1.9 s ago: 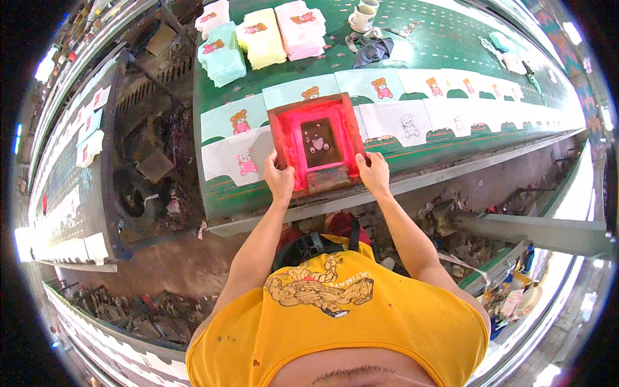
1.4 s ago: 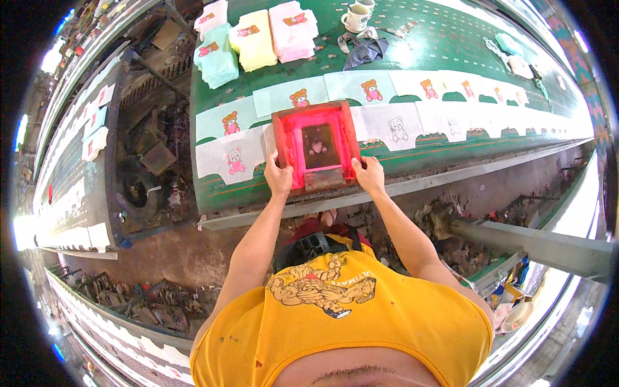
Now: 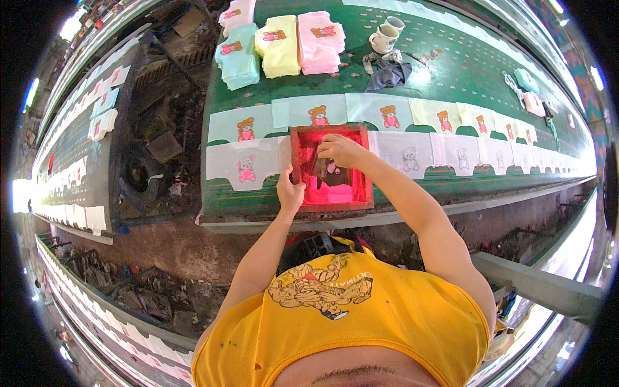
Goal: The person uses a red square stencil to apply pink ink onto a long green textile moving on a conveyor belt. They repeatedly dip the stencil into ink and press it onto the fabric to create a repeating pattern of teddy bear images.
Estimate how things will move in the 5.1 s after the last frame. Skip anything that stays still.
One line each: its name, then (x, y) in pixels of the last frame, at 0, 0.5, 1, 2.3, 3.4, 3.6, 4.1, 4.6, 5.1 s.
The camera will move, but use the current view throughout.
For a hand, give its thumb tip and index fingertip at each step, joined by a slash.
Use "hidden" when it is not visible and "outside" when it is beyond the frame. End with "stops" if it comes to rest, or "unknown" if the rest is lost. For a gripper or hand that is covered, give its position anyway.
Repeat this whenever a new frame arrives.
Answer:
red wooden screen-printing frame: (332, 167) (330, 165) (331, 166) (386, 158) (399, 163) stops
small wooden squeegee: (321, 164) (333, 178) (331, 180) (393, 192) (405, 192) stops
left hand: (300, 182)/(290, 167) (299, 180)/(290, 165) (300, 181)/(291, 165) (357, 173)/(350, 156) (374, 174)/(365, 160) stops
right hand: (329, 158)/(321, 157) (341, 184)/(336, 178) (341, 187)/(338, 182) (418, 183)/(424, 174) (417, 176)/(416, 166) (411, 177)/(408, 166) (421, 165)/(422, 149) (426, 150)/(430, 135) (414, 202)/(415, 191)

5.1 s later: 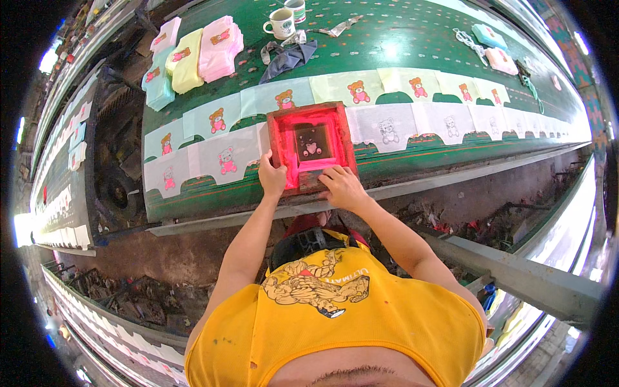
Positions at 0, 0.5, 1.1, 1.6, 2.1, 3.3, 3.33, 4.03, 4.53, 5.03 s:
red wooden screen-printing frame: (311, 149) (312, 149) (314, 150) (312, 148) (353, 137) (382, 140) (382, 141) (382, 139) (383, 139) (386, 137)
small wooden squeegee: (317, 180) (311, 142) (316, 168) (320, 180) (359, 170) (389, 164) (388, 163) (381, 109) (390, 168) (395, 168)
left hand: (282, 165)/(270, 151) (284, 167)/(272, 153) (284, 167)/(274, 154) (283, 166)/(273, 152) (322, 157)/(312, 141) (356, 155)/(345, 142) (355, 155)/(344, 142) (355, 155)/(344, 140) (354, 155)/(344, 141) (359, 153)/(349, 138)
right hand: (325, 190)/(323, 177) (321, 146)/(315, 138) (325, 173)/(321, 165) (343, 162)/(355, 151) (389, 151)/(394, 149) (397, 170)/(395, 161) (397, 169)/(394, 160) (387, 115)/(385, 108) (399, 173)/(395, 162) (420, 147)/(421, 145)

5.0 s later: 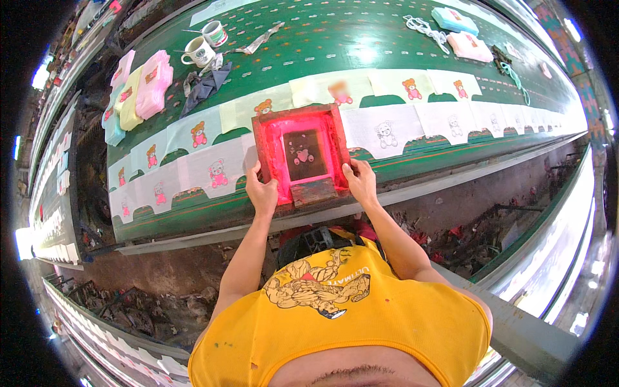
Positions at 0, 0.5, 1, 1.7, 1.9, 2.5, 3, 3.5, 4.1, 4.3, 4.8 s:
red wooden screen-printing frame: (303, 157) (373, 141) (378, 142) (378, 142) (378, 143) (378, 142) (379, 142) (377, 143) (378, 141) (382, 141) (419, 133)
small wooden squeegee: (313, 192) (385, 173) (388, 173) (389, 172) (389, 172) (389, 173) (390, 172) (376, 119) (394, 169) (394, 170) (432, 163)
left hand: (273, 178)/(260, 163) (342, 161)/(330, 146) (348, 159)/(337, 145) (350, 159)/(338, 145) (351, 160)/(338, 146) (350, 160)/(337, 145) (350, 159)/(338, 145) (350, 161)/(336, 146) (350, 158)/(338, 144) (349, 158)/(338, 144) (393, 150)/(384, 135)
right hand: (344, 164)/(351, 161) (409, 151)/(412, 148) (412, 153)/(415, 147) (387, 151)/(374, 146) (406, 141)/(394, 126) (402, 176)/(401, 161) (402, 173)/(398, 166) (386, 121)/(381, 115) (404, 174)/(401, 163) (415, 155)/(421, 147) (449, 150)/(449, 146)

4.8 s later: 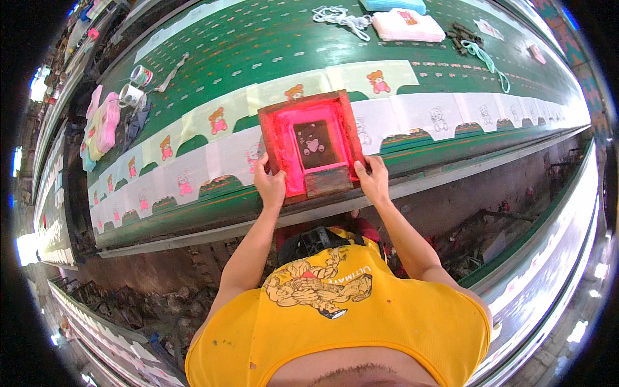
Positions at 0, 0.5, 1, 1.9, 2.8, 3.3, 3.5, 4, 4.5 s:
red wooden screen-printing frame: (312, 147) (352, 139) (352, 141) (355, 141) (357, 139) (413, 126) (428, 125) stops
small wooden squeegee: (327, 182) (367, 171) (371, 169) (354, 116) (371, 171) (428, 157) (442, 153) stops
left hand: (280, 170)/(269, 155) (319, 161)/(306, 145) (321, 161)/(308, 146) (324, 161)/(311, 146) (325, 160)/(312, 143) (383, 147)/(372, 129) (400, 142)/(389, 125) stops
right hand: (356, 163)/(362, 157) (391, 159)/(396, 150) (384, 176)/(387, 159) (359, 119)/(358, 115) (396, 153)/(402, 145) (447, 142)/(448, 137) (459, 139)/(459, 135) (455, 157)/(458, 141) (449, 155)/(448, 148)

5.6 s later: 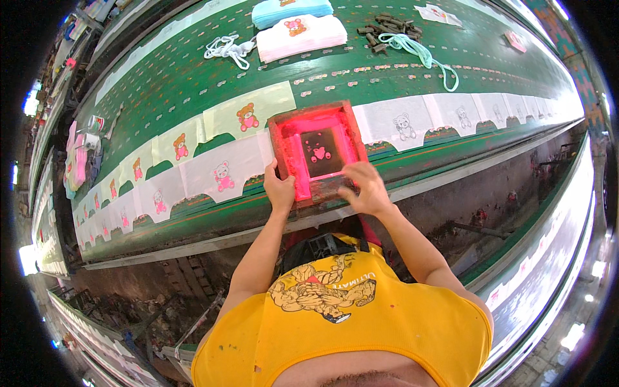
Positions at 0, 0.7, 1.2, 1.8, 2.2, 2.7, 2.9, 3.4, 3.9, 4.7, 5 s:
red wooden screen-printing frame: (319, 153) (391, 133) (398, 134) (394, 136) (395, 135) (396, 135) (396, 136) (412, 130) (453, 123) stops
small wooden squeegee: (330, 187) (403, 165) (409, 164) (413, 163) (397, 116) (408, 152) (414, 164) (423, 162) (461, 150) (470, 144) (469, 146)
left hand: (289, 175)/(275, 159) (360, 156)/(349, 137) (365, 154)/(354, 137) (366, 154)/(355, 138) (369, 155)/(357, 138) (370, 155)/(357, 139) (369, 153)/(358, 137) (387, 147)/(379, 126) (432, 137)/(423, 121) stops
right hand: (346, 184)/(349, 170) (425, 149)/(430, 142) (430, 153)/(436, 143) (421, 167)/(418, 158) (406, 121)/(401, 114) (417, 156)/(413, 149) (422, 171)/(419, 159) (445, 143)/(445, 138) (477, 135)/(477, 131) (473, 149)/(471, 141) (474, 147)/(472, 140)

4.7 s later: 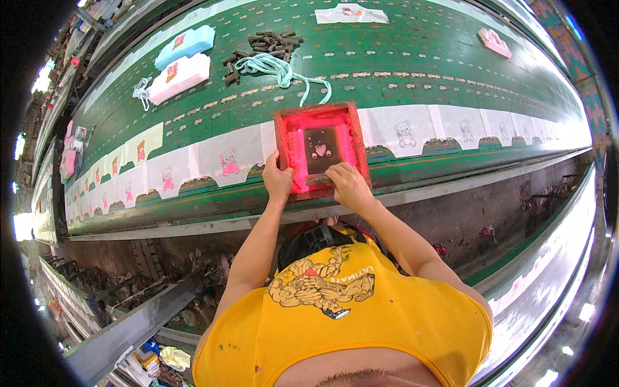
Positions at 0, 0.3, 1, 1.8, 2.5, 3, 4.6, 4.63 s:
red wooden screen-printing frame: (321, 149) (320, 150) (321, 151) (339, 144) (397, 140) stops
small wooden squeegee: (323, 179) (323, 181) (320, 157) (347, 179) (404, 171) stops
left hand: (286, 167)/(275, 150) (288, 168)/(276, 152) (289, 169)/(277, 152) (305, 163)/(295, 143) (365, 156)/(355, 138) stops
right hand: (336, 184)/(328, 175) (339, 182)/(331, 173) (335, 158)/(327, 151) (377, 163)/(385, 156) (429, 159)/(432, 151) (417, 177)/(413, 163) (432, 159)/(435, 153) (433, 158)/(434, 153)

